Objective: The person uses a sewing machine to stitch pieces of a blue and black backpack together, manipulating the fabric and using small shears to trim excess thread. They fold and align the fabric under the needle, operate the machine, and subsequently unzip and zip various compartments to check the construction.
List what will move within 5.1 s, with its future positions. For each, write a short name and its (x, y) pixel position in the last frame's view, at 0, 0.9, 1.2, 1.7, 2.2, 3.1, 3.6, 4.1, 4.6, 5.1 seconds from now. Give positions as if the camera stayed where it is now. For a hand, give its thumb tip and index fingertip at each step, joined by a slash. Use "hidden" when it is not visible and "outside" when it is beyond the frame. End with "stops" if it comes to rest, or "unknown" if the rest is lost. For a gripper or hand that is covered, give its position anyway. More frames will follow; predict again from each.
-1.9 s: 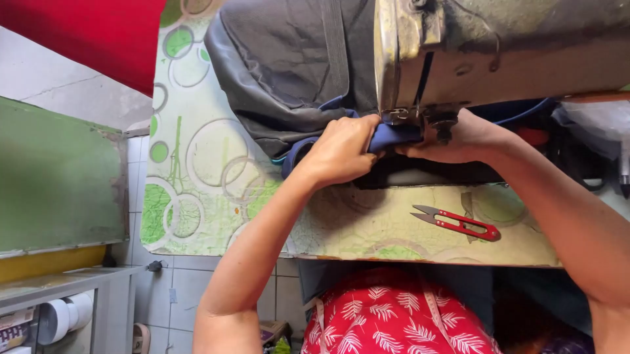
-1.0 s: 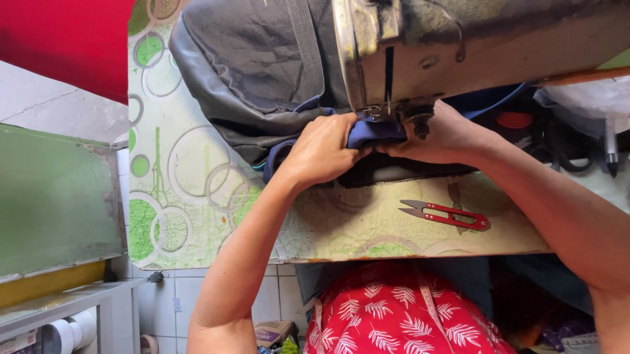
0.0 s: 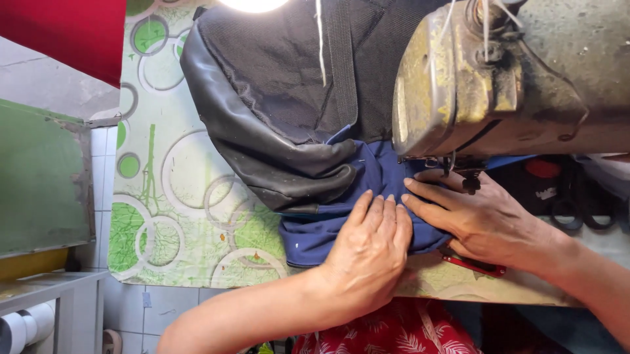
blue and black backpack: (320, 118) (324, 120) (321, 122) (320, 116) (319, 112) (333, 112) (332, 117) (328, 110) (325, 109) (325, 105)
left hand: (409, 266)/(403, 205) (413, 255)/(393, 190) (414, 253)/(396, 180) (412, 243)/(392, 175) (411, 233)/(394, 165) (428, 233)/(408, 166) (409, 270)/(402, 187) (408, 249)/(403, 180) (412, 238)/(403, 176) (415, 232)/(400, 172)
right hand: (454, 229)/(407, 199) (444, 225)/(409, 195) (454, 226)/(409, 195) (457, 215)/(407, 188) (460, 205)/(405, 183) (458, 203)/(413, 175) (475, 204)/(414, 180) (472, 201)/(413, 180) (467, 198)/(416, 177) (470, 189)/(414, 169)

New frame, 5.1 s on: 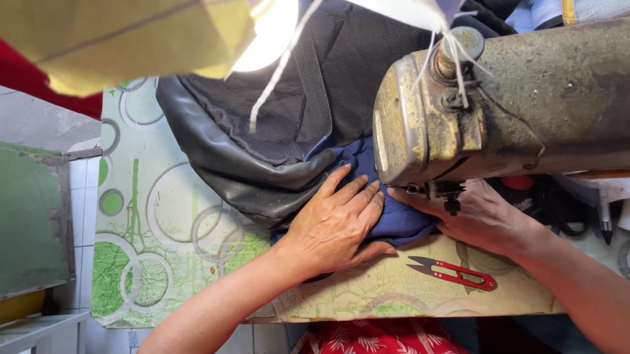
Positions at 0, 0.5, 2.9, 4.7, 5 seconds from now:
blue and black backpack: (303, 136) (301, 130) (306, 126) (292, 131) (283, 146)
left hand: (398, 254)/(379, 197) (398, 246)/(378, 188) (396, 249)/(378, 182) (381, 259)/(353, 202) (347, 209)/(318, 192)
right hand: (448, 206)/(393, 192) (438, 212)/(407, 187) unknown

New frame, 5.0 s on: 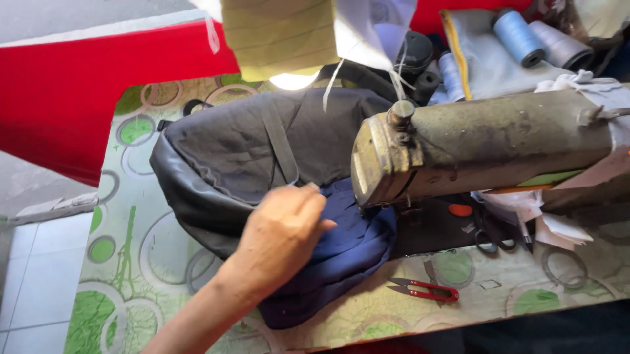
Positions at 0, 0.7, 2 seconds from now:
blue and black backpack: (285, 182) (279, 197) (271, 182)
left hand: (336, 229)/(314, 215) (291, 228)/(273, 195) (340, 225)/(339, 206)
right hand: (552, 254)/(529, 237) (399, 241)/(374, 225) (356, 238)/(346, 224)

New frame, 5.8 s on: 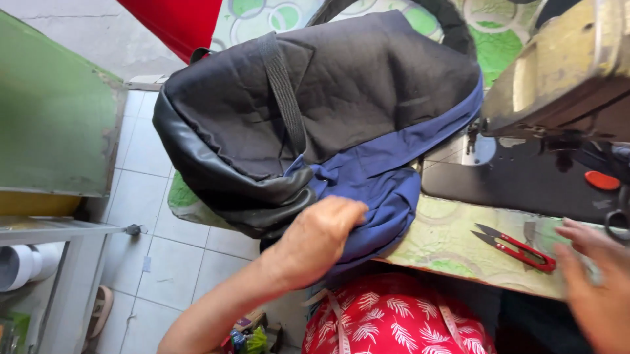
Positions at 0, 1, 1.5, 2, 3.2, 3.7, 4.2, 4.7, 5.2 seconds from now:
blue and black backpack: (320, 133) (315, 132) (316, 134) (316, 134) (307, 140) (316, 132) (323, 127) (329, 127) (330, 128)
red thread snips: (516, 248) (429, 195) (426, 213) (431, 187) (396, 212) (423, 173) (419, 178) (415, 177) (410, 179)
left hand: (353, 223)/(364, 217) (371, 178)/(362, 178) (381, 194)/(370, 193) (377, 196)/(375, 195) (358, 178)/(354, 183) (349, 174)/(347, 162) (360, 159)/(355, 157) (349, 149)/(351, 156) (365, 174)/(361, 172)
right hand: (560, 245)/(559, 229) (413, 197)/(408, 193) (402, 219)/(401, 216) (404, 200)/(415, 190) (378, 224)/(387, 217) (399, 183)/(400, 168) (401, 182)/(402, 172) (403, 180)/(405, 171) (408, 181)/(405, 170)

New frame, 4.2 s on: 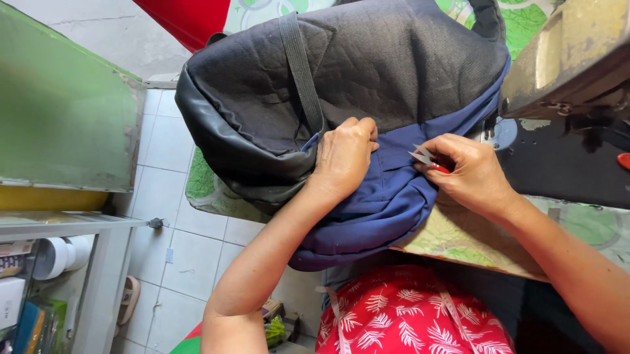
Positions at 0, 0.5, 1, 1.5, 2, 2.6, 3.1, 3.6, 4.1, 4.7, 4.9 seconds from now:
blue and black backpack: (337, 113) (342, 112) (344, 114) (342, 109) (350, 94) (351, 96) (334, 81) (318, 79) (302, 83) (253, 115) (248, 119)
red thread snips: (436, 163) (439, 162) (437, 164) (475, 159) (413, 211) (381, 182) (401, 175) (421, 178) (408, 150) (335, 8) (339, 25)
left hand: (375, 145)/(369, 142) (363, 134)/(366, 141) (380, 160)/(375, 157) (386, 197)/(389, 177) (355, 139)/(359, 130) (359, 138)/(364, 126) (319, 130)/(324, 119) (278, 126)/(283, 117) (251, 134)/(253, 126) (209, 175)/(206, 158) (214, 221)/(248, 180)
right hand: (417, 166)/(418, 156) (419, 164)/(421, 155) (424, 165)/(421, 153) (450, 155)/(452, 140) (406, 179)/(391, 187) (381, 168)/(371, 183) (394, 176)/(387, 176) (393, 174)/(400, 151) (379, 139)/(381, 140) (327, 24)/(341, 25) (307, 15)/(331, 17)

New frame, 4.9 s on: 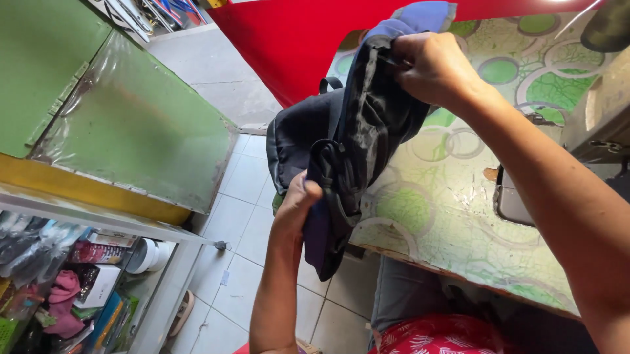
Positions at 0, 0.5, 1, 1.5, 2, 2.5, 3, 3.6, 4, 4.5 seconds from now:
blue and black backpack: (345, 133) (344, 134) (352, 138) (356, 138) (353, 138) (354, 137) (354, 138) stops
red thread snips: (415, 76) (419, 101) (425, 141) (403, 182) (479, 170) (414, 179) (406, 178) (410, 147) (441, 137) (402, 188)
left hand: (319, 188)/(336, 176) (334, 165)/(329, 160) (349, 161)/(347, 163) (362, 164)/(358, 166) (351, 171)/(357, 165) (354, 169)/(352, 169) (349, 177)/(347, 176) (361, 175)/(358, 169) (362, 171)/(364, 174) (374, 171)/(372, 175)
right hand: (392, 71)/(410, 72) (419, 116)/(420, 96) (417, 146)/(404, 118) (410, 166)/(399, 162) (452, 190)/(475, 151) (406, 183)/(411, 175) (400, 182)/(405, 179) (397, 153)/(391, 129) (417, 142)/(412, 121) (397, 180)/(398, 172)

